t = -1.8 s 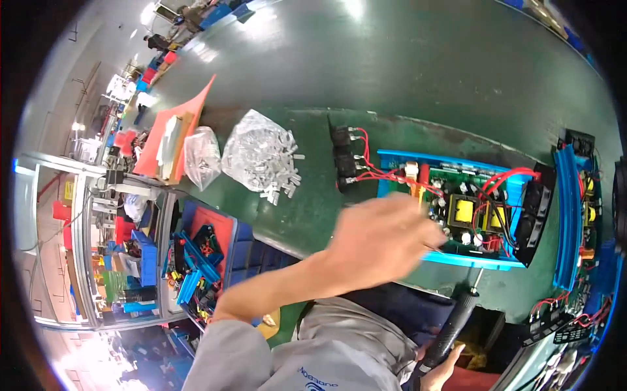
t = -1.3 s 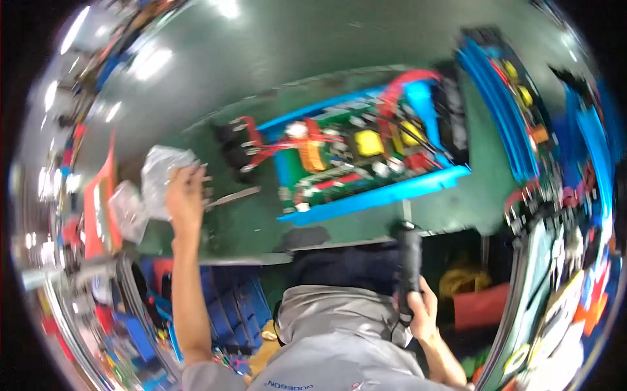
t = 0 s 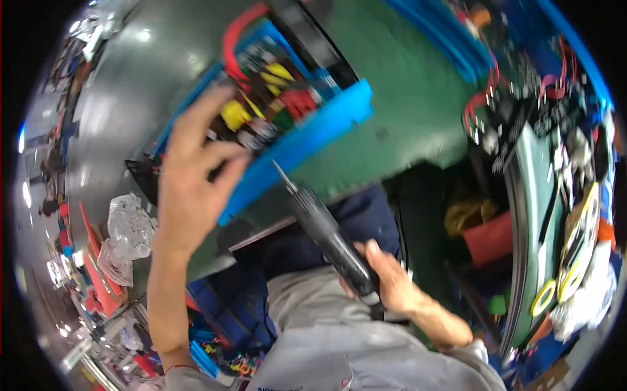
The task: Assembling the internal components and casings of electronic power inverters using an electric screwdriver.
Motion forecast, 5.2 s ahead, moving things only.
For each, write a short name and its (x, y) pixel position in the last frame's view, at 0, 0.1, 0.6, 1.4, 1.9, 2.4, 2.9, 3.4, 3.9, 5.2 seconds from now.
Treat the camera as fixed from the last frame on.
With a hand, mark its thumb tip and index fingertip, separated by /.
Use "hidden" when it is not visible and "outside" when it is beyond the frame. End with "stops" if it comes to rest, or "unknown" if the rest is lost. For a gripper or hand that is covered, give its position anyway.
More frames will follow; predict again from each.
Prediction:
black electric screwdriver: (331, 239) (338, 243) (356, 243) (356, 248) (356, 260) (384, 227) (353, 237) (309, 237) (299, 232) (364, 243)
left hand: (234, 157)/(230, 151) (244, 163)/(237, 156) (251, 169)/(235, 166) (250, 177)/(240, 170) (248, 196)/(258, 172) (135, 222)/(127, 213) (151, 213)/(145, 204) (138, 183)/(138, 167) (201, 155)/(203, 148) (183, 198)/(181, 183)
right hand: (368, 242)/(333, 263) (372, 245)/(336, 260) (388, 239)/(347, 268) (390, 238)/(346, 275) (373, 257)/(352, 272) (411, 240)/(379, 244) (380, 250)/(359, 259) (342, 256)/(331, 243) (333, 250)/(326, 247) (385, 249)/(360, 253)

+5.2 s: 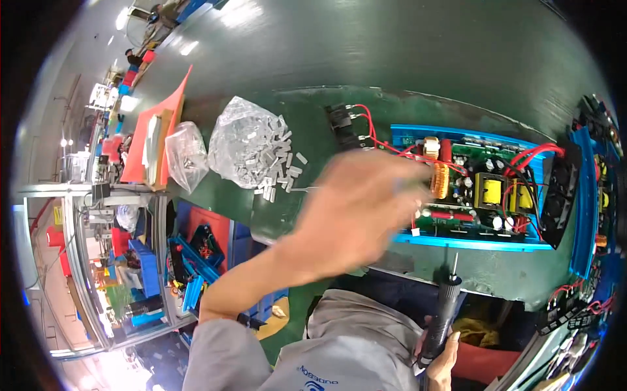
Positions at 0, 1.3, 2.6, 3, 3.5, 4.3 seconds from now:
black electric screwdriver: (441, 318) (414, 294) (407, 297) (409, 294) (407, 301) (417, 311)
left hand: (404, 213)/(412, 199) (388, 160)/(384, 129) (409, 196)/(411, 191) (410, 194)/(412, 192) (414, 227)/(418, 221) (428, 221)/(431, 211)
right hand: (458, 333)/(426, 320) (431, 322)/(419, 301) (427, 323)/(406, 305) (429, 320)/(410, 300) (432, 315)/(386, 309) (439, 324)/(393, 317)

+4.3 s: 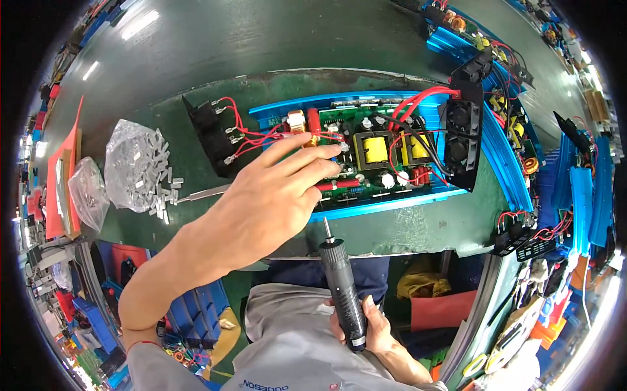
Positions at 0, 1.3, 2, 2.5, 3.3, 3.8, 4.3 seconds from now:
black electric screwdriver: (343, 288) (365, 275) (373, 287) (385, 274) (471, 219) hidden hidden
open blue power inverter: (358, 156) (294, 86) (206, 13) stops
open blue power inverter: (470, 47) (470, 47) (414, 32) (394, 29) (341, 160) (338, 160) (342, 166)
left hand: (313, 200)/(315, 188) (239, 108)/(229, 93) (410, 36)/(420, 23) (379, 37)/(384, 21) (303, 220)/(313, 211) (285, 203)/(279, 188) (282, 147)/(264, 155)
right hand: (370, 296)/(322, 300) (387, 294)/(366, 285) (391, 304)/(377, 288) (408, 292)/(385, 275) (463, 240)/(479, 230) (440, 151)/(444, 131) (412, 127)/(417, 125)

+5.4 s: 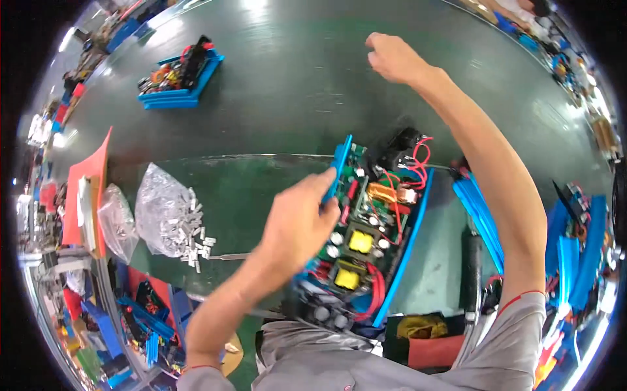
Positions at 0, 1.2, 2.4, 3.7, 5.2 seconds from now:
open blue power inverter: (367, 235) (340, 229) (343, 228) (348, 239) (340, 225)
left hand: (330, 204)/(331, 174) (322, 281)/(318, 282) (325, 277)/(322, 276) (280, 280)/(248, 257) (214, 265)/(207, 258)
right hand: (369, 54)/(369, 50) (367, 283)/(376, 282) (375, 273)/(385, 265) (377, 284)/(378, 272) (332, 287)/(323, 274)

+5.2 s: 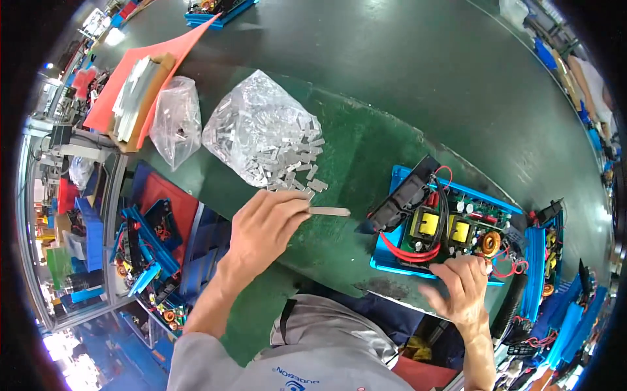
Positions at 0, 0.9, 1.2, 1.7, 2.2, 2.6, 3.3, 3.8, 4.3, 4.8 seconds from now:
black electric screwdriver: (509, 303) (509, 303) (509, 303) (509, 303) (509, 303) (507, 303) (393, 312) (398, 309) (397, 332) (403, 339)
metal tweezers: (321, 210) (369, 270) (321, 244) (393, 271) (408, 266) (427, 260) (430, 237) (429, 236) (424, 274) (417, 289)
small metal clamp piece: hidden hidden hidden (430, 292) (438, 276) (447, 267) hidden hidden hidden hidden
left hand: (302, 215)/(303, 204) (366, 277)/(368, 274) (328, 254)/(329, 238) (398, 283)/(399, 263) (412, 273)/(414, 265) (424, 260)/(432, 258) (433, 242)/(439, 229) (433, 240)/(438, 225) (423, 269)/(437, 265) (417, 274)/(438, 274)
right hand: (422, 283)/(433, 268) (304, 134)/(302, 128) (330, 169)/(327, 158) (436, 294)/(435, 285) (481, 318)/(494, 310) (492, 333)/(509, 329) (376, 350)/(395, 327) (386, 345)/(402, 323) (416, 346)/(377, 344) (423, 354)/(371, 350)

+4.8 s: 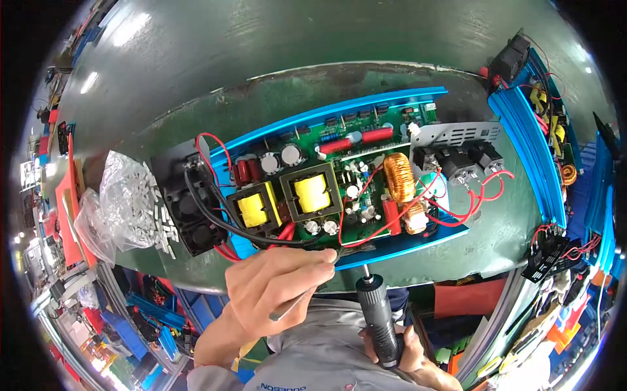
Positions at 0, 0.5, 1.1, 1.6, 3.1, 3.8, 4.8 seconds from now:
black electric screwdriver: (378, 318) (368, 312) (369, 314) (367, 315) (371, 323) (427, 289) (363, 318)
open blue power inverter: (328, 186) (328, 186) (322, 196) (316, 200) (333, 182) stops
metal tweezers: (304, 293) hidden hidden hidden hidden (185, 255) (300, 223)
left hand: (312, 263)/(321, 267) (229, 337)/(222, 301) (250, 287)/(231, 277) (244, 283)/(232, 278) (319, 288)/(334, 257) (199, 256)/(192, 246) (278, 240)/(283, 218)
right hand: (409, 330)/(355, 333) (370, 349)/(361, 324) (369, 347)/(360, 321) (366, 347)/(359, 323) (397, 330)/(349, 333) (445, 313)/(410, 297) (383, 325)/(362, 301)

